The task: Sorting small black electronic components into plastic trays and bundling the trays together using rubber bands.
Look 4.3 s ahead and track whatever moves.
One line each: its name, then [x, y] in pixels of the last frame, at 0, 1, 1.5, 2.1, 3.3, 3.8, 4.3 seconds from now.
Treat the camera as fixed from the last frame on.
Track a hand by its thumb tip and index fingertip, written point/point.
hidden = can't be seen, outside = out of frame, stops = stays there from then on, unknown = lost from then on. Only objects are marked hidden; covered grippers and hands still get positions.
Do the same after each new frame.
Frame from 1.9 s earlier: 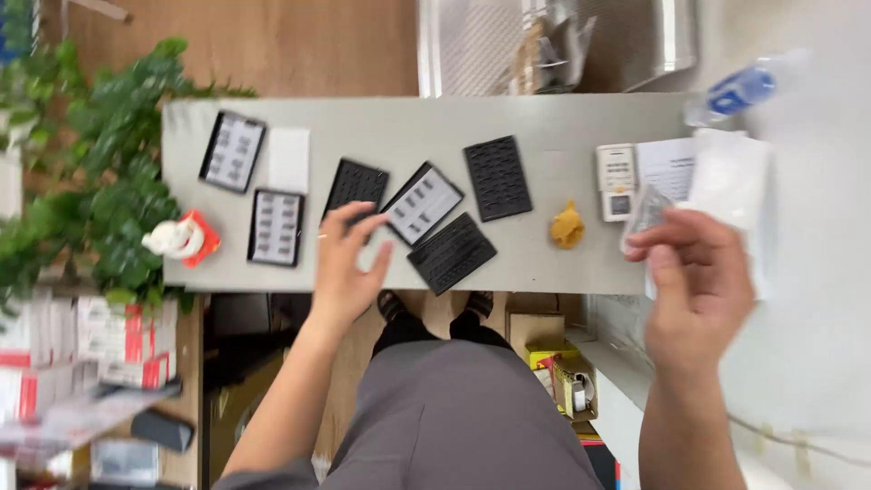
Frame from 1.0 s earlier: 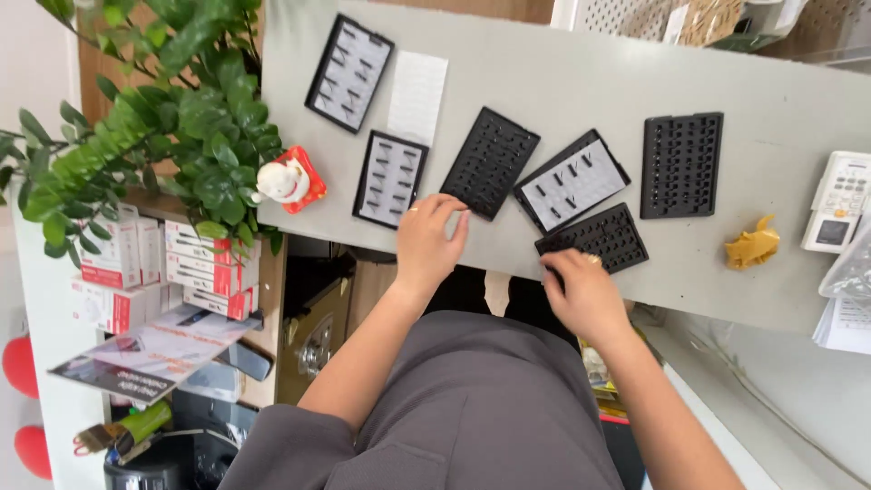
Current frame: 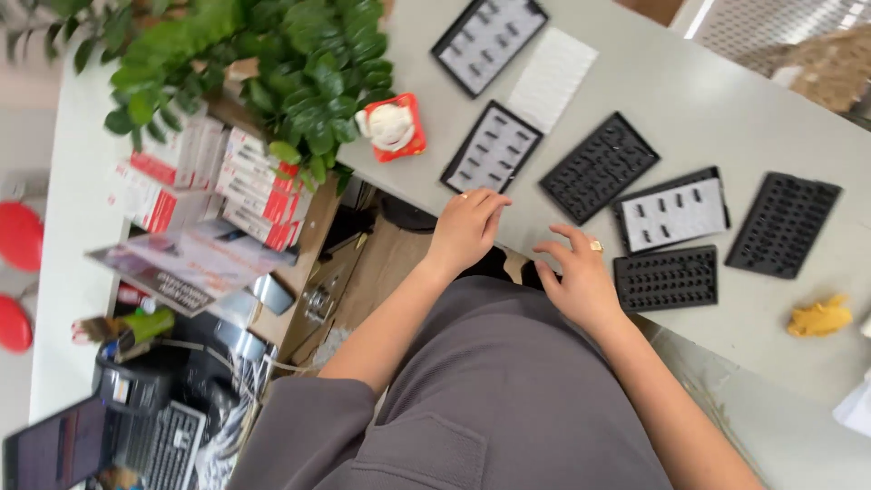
small black wired component: [645, 237] [645, 237] [645, 237] [645, 237] [693, 259] [668, 285] [653, 299]
left hand: [500, 210]/[510, 207] [631, 303]/[637, 275] [637, 287]/[648, 259] [678, 294]/[694, 260] [639, 272]/[640, 274] [687, 271]/[690, 271] [680, 283]/[681, 284]
right hand: [548, 261]/[540, 251] [706, 310]/[713, 306] [722, 283]/[726, 279] [709, 278]/[702, 260] [703, 250]/[706, 249] [701, 282]/[701, 285] [682, 297]/[685, 299]

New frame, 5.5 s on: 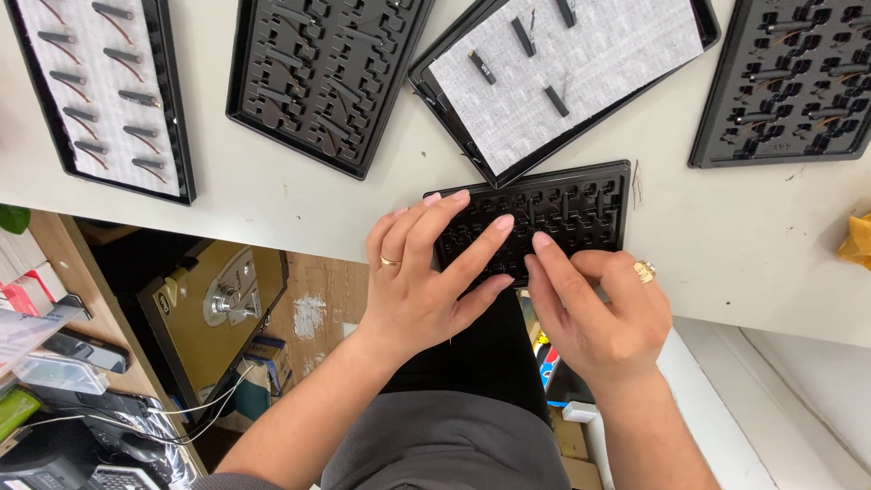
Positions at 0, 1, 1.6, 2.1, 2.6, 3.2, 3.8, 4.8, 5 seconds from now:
black slotted plastic tray: [531, 226] [519, 235] [527, 224] [527, 224] [527, 224] [520, 221] [506, 226] stops
small black wired component: [557, 101] [553, 98] [475, 274] [486, 278] [480, 285] [491, 211] hidden [480, 214] [480, 214]
small black wired component: [482, 67] [482, 67] [482, 67] [482, 67] [482, 67] [482, 67] [482, 67] [443, 283] [440, 294]
left hand: [505, 274]/[507, 225] [514, 316]/[496, 230] [463, 273]/[465, 274] [479, 268]/[477, 288] [474, 270]/[465, 294] [421, 222]/[426, 218] [471, 272]/[472, 212] [425, 271]/[429, 303] [432, 280]/[433, 306]
right hand: [545, 249]/[540, 239] [564, 106]/[565, 105] [486, 273]/[494, 278] [507, 277]/[495, 291] [510, 284]/[491, 299] [502, 220]/[497, 231] [541, 166]/[529, 162] [450, 283]/[450, 286] [445, 307]/[443, 302]

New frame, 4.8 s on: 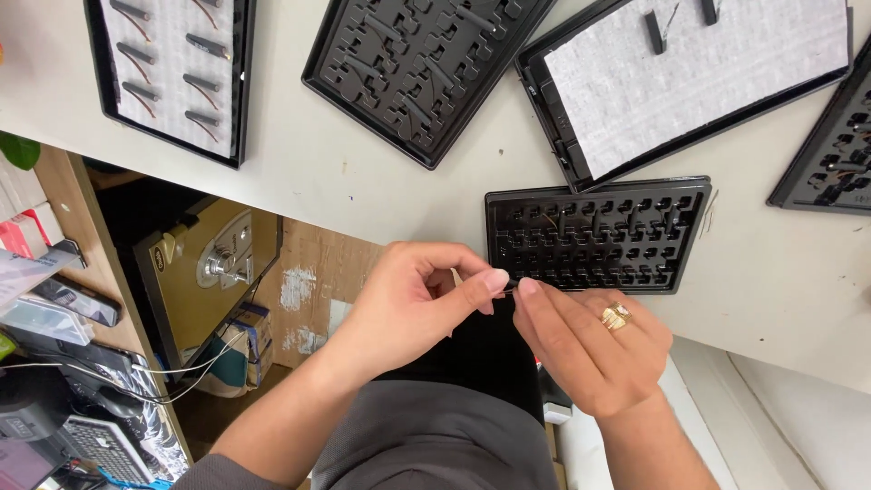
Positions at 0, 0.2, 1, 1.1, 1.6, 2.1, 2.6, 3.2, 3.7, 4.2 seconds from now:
white foam liner sheet: [691, 68] [691, 68] [691, 68] [691, 68] [691, 68] [691, 68] [691, 68] [691, 68] [643, 74] [678, 63]
small black wired component: [512, 286] [508, 296] [527, 261] [533, 235] [529, 220] [523, 219] [521, 220] [530, 221] [538, 222] [538, 222]
small black wired component: [655, 33] [655, 33] [655, 33] [655, 33] [655, 33] [655, 33] [655, 33] [655, 33] [667, 29] [540, 269]
left hand: [501, 272]/[496, 305] [506, 281]/[501, 308] [475, 251]/[488, 273] [460, 244]/[480, 259] [478, 252]/[483, 243] [494, 251]/[513, 221] [495, 247]/[503, 207] [515, 299]/[532, 223] [493, 321]/[493, 246] [495, 310]/[490, 241]
right hand: [525, 288]/[527, 291] [520, 312]/[520, 307] [539, 292]/[534, 285] [538, 257]/[538, 259] [543, 238]/[531, 240] [543, 242]/[524, 237] [543, 246]/[522, 232] [722, 113]/[723, 100] [694, 54]/[692, 42] [563, 272]/[557, 281]

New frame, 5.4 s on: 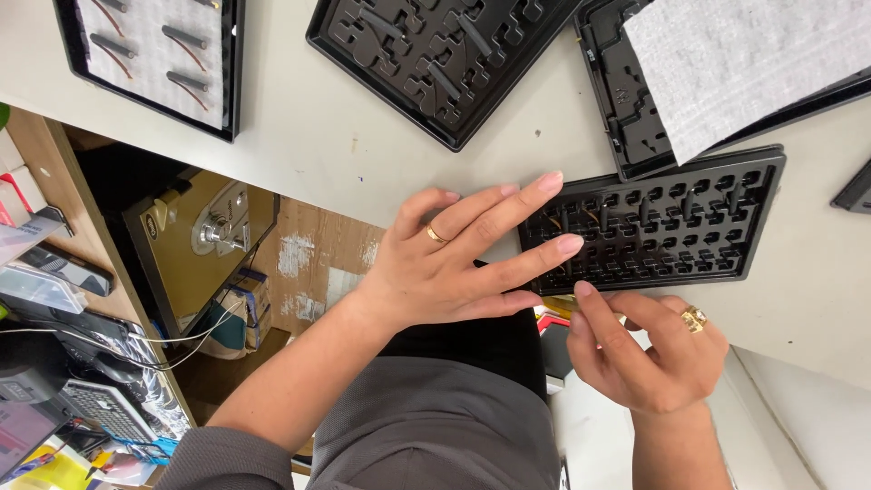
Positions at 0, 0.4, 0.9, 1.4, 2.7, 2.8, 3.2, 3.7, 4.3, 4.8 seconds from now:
black slotted plastic tray: [646, 222] [657, 233] [650, 234] [655, 233] [644, 240] [645, 237] [648, 240] [646, 236] [638, 233] [638, 235]
small black wired component: outside outside outside [656, 274] [603, 266] stops
small black wired component: hidden hidden hidden hidden hidden hidden hidden [670, 280] [656, 274] [645, 273]
left hand: [544, 304]/[575, 236] [537, 318]/[587, 270] [539, 335]/[580, 263] [548, 331]/[582, 247] [558, 320]/[583, 242] [555, 319]/[583, 241] [551, 322]/[580, 245] [558, 320]/[583, 236] stops
right hand: [594, 305]/[581, 293] [817, 107]/[835, 85] outside [666, 274]/[684, 285] outside outside outside [687, 281]/[697, 291] [667, 277]/[669, 294] [657, 277]/[655, 296]

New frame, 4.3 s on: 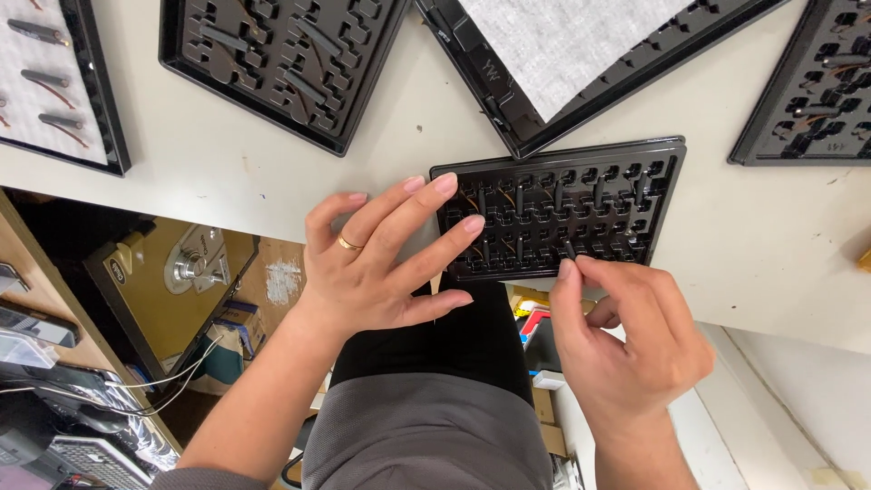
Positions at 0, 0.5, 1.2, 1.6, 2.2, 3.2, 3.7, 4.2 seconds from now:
small black wired component: hidden hidden hidden hidden hidden hidden [426, 125] [285, 270]
left hand: [468, 302]/[479, 219] [469, 304]/[479, 218] [465, 300]/[477, 219] [465, 297]/[474, 219] [500, 319]/[495, 235] [500, 8]/[500, 15] [390, 101]/[370, 138] [258, 279]/[265, 282]
right hand: [577, 252]/[578, 269] [567, 254]/[565, 273] [556, 255]/[552, 259] [558, 255]/[544, 256] [700, 278]/[699, 255] [714, 280]/[699, 267] [642, 250]/[630, 243] [512, 130]/[492, 146]

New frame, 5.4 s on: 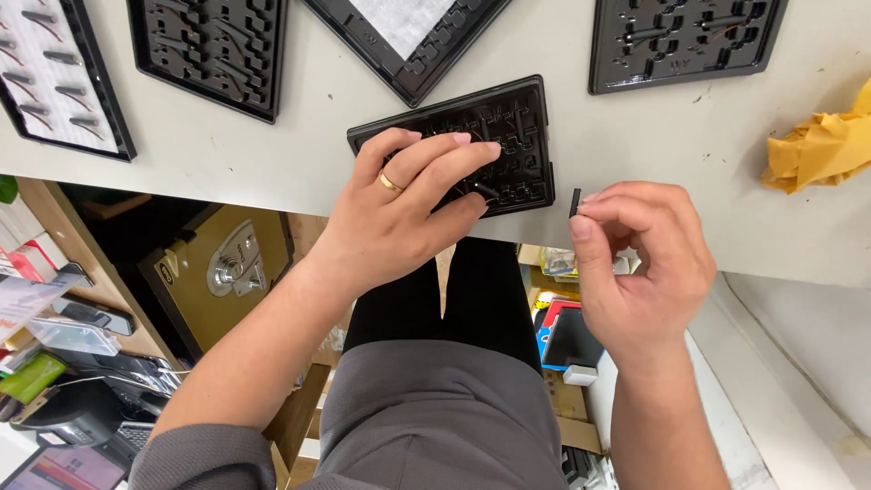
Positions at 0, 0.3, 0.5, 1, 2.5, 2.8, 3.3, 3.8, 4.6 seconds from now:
black slotted plastic tray: [456, 154] [451, 154] [449, 156] [446, 152] [430, 150] [430, 150] [424, 150] [438, 157] [451, 157]
small black wired component: [486, 192] [473, 187] [463, 186] [482, 183] hidden hidden hidden hidden hidden
small black wired component: [574, 203] [546, 198] [538, 196] [538, 188] [514, 181] [509, 182] [506, 181] hidden hidden
left hand: [483, 183]/[465, 207] [452, 167]/[453, 199] [446, 165]/[443, 195] [468, 172]/[462, 195] [466, 201]/[482, 175] [459, 179]/[466, 173] [415, 176]/[431, 177] [367, 167]/[389, 170] [478, 231]/[472, 173]
right hand: [586, 209]/[587, 215] [554, 207]/[555, 213] [547, 204]/[549, 210] [544, 196]/[546, 204] [521, 182]/[518, 187] [523, 181]/[517, 194] [502, 181]/[512, 185] [521, 183]/[522, 177] [536, 174]/[513, 184]

